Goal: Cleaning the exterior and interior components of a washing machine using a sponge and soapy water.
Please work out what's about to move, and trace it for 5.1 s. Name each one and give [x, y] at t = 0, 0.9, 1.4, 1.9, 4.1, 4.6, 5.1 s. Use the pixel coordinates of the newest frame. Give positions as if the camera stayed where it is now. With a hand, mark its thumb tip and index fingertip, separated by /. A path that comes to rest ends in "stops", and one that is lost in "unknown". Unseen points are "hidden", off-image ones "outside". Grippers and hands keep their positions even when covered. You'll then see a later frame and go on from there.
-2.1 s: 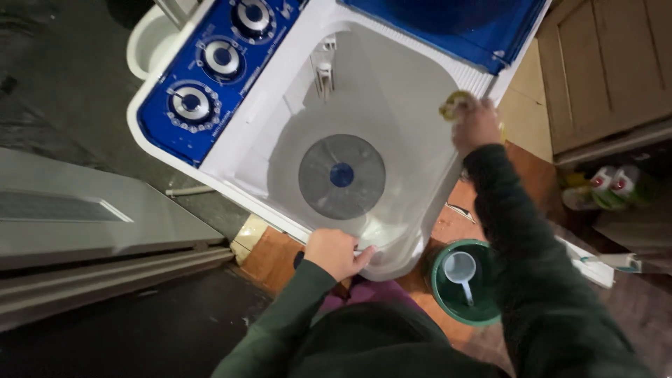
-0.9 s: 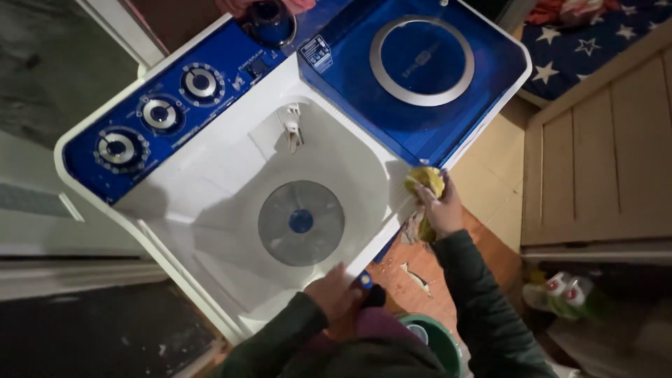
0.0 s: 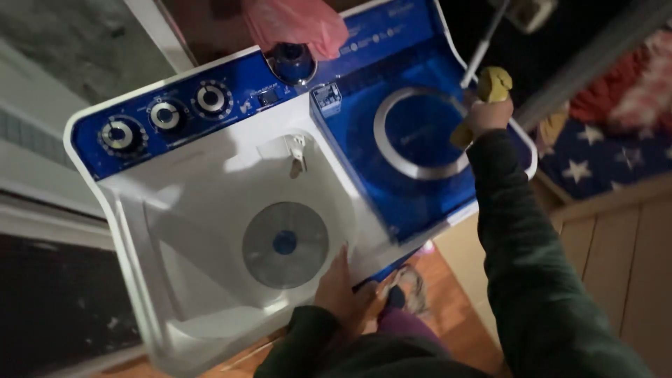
yellow sponge: [487, 94] outside outside outside [441, 186] [481, 101] [447, 144]
blue spin dryer lid: [415, 142] [415, 142] [415, 142] [415, 142] [394, 49] [382, 31] [382, 31]
clear plastic inner lid: hidden hidden hidden hidden [414, 140] [413, 107] [408, 140]
left hand: [373, 287]/[342, 244] [415, 236]/[395, 203] [411, 236]/[393, 202] [408, 240]/[392, 204] [346, 45]/[344, 48] [350, 151]/[351, 131] [366, 184]/[371, 168]
right hand: [465, 97]/[477, 87] outside unknown

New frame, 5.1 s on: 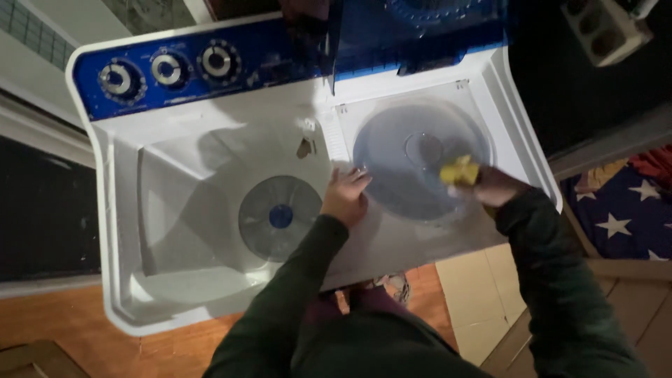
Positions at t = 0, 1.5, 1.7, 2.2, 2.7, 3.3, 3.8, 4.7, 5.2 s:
yellow sponge: [460, 173] [480, 76] [481, 95] [465, 216] [423, 222] [360, 200] [364, 197] [366, 184] [514, 170]
clear plastic inner lid: [422, 158] [422, 158] [422, 158] [429, 115] [428, 131] [430, 130] [445, 65] [435, 71] [419, 140]
left hand: [358, 193]/[369, 178] [402, 226]/[404, 202] [411, 225]/[412, 199] [371, 134]/[374, 128] [358, 150]/[363, 139] [360, 146]/[360, 136] [352, 96]/[350, 92] [346, 100]/[348, 93] [367, 177]/[385, 163]
right hand: [462, 182]/[458, 172] [470, 87]/[473, 75] [479, 116]/[483, 114] [456, 227]/[455, 225] [414, 240]/[414, 242] [361, 227]/[354, 209] [364, 219]/[363, 202] [371, 204]/[358, 185] [499, 175]/[503, 174]

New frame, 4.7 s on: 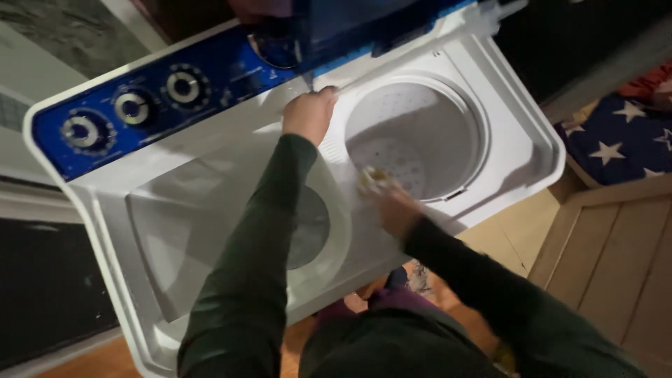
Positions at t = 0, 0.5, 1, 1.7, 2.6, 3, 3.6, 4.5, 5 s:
yellow sponge: [374, 181] [516, 128] [526, 148] [512, 105] [463, 25] [438, 51] [326, 96] [295, 294] [205, 333]
clear plastic inner lid: [420, 47] [416, 124] [417, 130] stops
left hand: [336, 100]/[336, 92] [376, 174]/[390, 156] [402, 187]/[408, 172] [406, 234]/[400, 207] [375, 245]/[366, 226] [364, 251]/[358, 233] [323, 278]/[317, 259] [247, 336]/[229, 344] [148, 321]/[146, 300]
right hand: [384, 200]/[367, 184] [502, 137]/[505, 135] [494, 142]/[497, 148] [497, 127]/[503, 125] [458, 42]/[460, 38] [450, 23]/[447, 19] [323, 109]/[330, 105] [290, 298]/[304, 296] [206, 336]/[213, 329]

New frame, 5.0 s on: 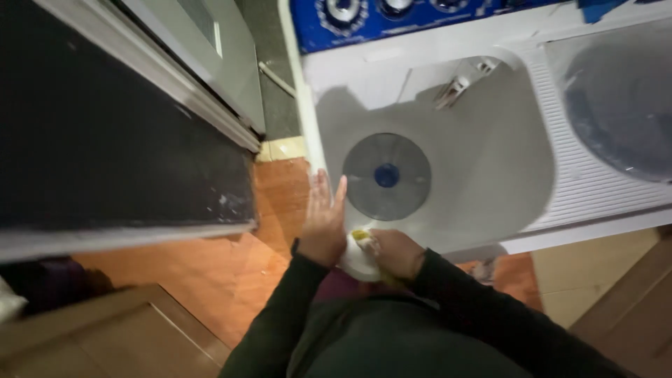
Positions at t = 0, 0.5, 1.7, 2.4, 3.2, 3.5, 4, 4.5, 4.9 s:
yellow sponge: [365, 244] [332, 193] [334, 162] [328, 174] [242, 16] [257, 24] [306, 60] [314, 104] [318, 118]
white corrugated drain hose: [279, 82] [279, 82] [279, 82] [279, 82] [279, 82] [279, 82] [279, 82] [279, 82] [307, 114]
left hand: [341, 214]/[342, 193] [269, 166]/[272, 136] [223, 153]/[224, 135] [294, 177]/[299, 154] [258, 21]/[283, 50] [265, 39]/[277, 54] [283, 67]/[286, 69] [287, 89]/[286, 95] [295, 102]/[289, 108]
right hand: [371, 247]/[370, 243] [312, 200]/[328, 175] [316, 170]/[331, 149] [313, 182]/[322, 165] [241, 33]/[236, 18] [254, 33]/[256, 23] [298, 63]/[310, 60] [311, 103]/[317, 104] [316, 117]/[320, 118]

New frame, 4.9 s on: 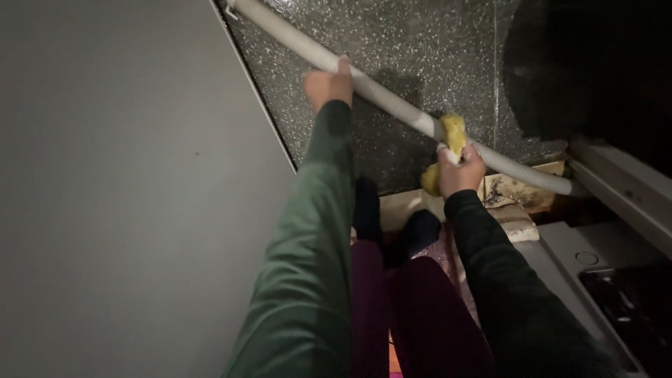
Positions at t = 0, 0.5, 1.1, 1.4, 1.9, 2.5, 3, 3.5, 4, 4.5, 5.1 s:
yellow sponge: [449, 145] [553, 120] hidden hidden hidden hidden hidden hidden hidden outside hidden
white corrugated drain hose: [394, 103] [410, 112] hidden hidden hidden hidden hidden hidden hidden hidden hidden
left hand: [344, 58]/[324, 75] [431, 76]/[385, 84] unknown
right hand: [442, 147]/[451, 137] [507, 140]/[583, 68] unknown

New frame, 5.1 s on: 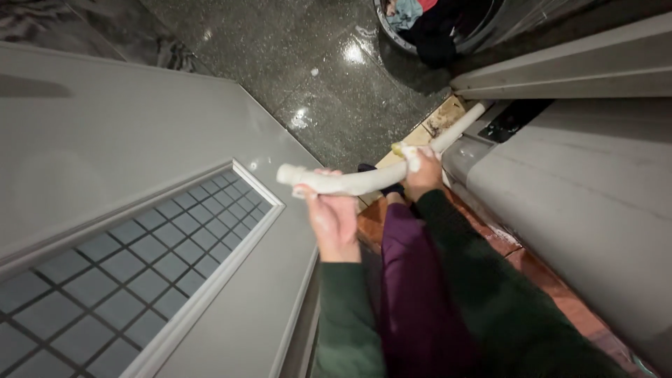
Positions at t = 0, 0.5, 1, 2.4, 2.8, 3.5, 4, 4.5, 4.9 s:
yellow sponge: [407, 155] [382, 161] [397, 135] [415, 138] [433, 130] [417, 134] [356, 149] [356, 132] [354, 130]
white corrugated drain hose: [378, 178] [381, 160] [378, 138] [393, 132] [404, 125] [390, 147] [373, 164] [359, 144] [339, 137]
left hand: [300, 190]/[316, 173] [330, 159]/[331, 145] [377, 152]/[351, 125] [338, 96]/[357, 104] [336, 112]/[359, 115] [305, 130]/[332, 126] [254, 168]/[293, 174] [221, 161]/[260, 167] [213, 136]/[243, 141]
right hand: [399, 168]/[392, 155] [384, 182]/[378, 168] [380, 152]/[388, 118] [403, 149]/[407, 135] [420, 143]/[426, 125] [415, 133]/[419, 126] [374, 159]/[370, 147] [372, 137]/[368, 130] [393, 136]/[395, 129]

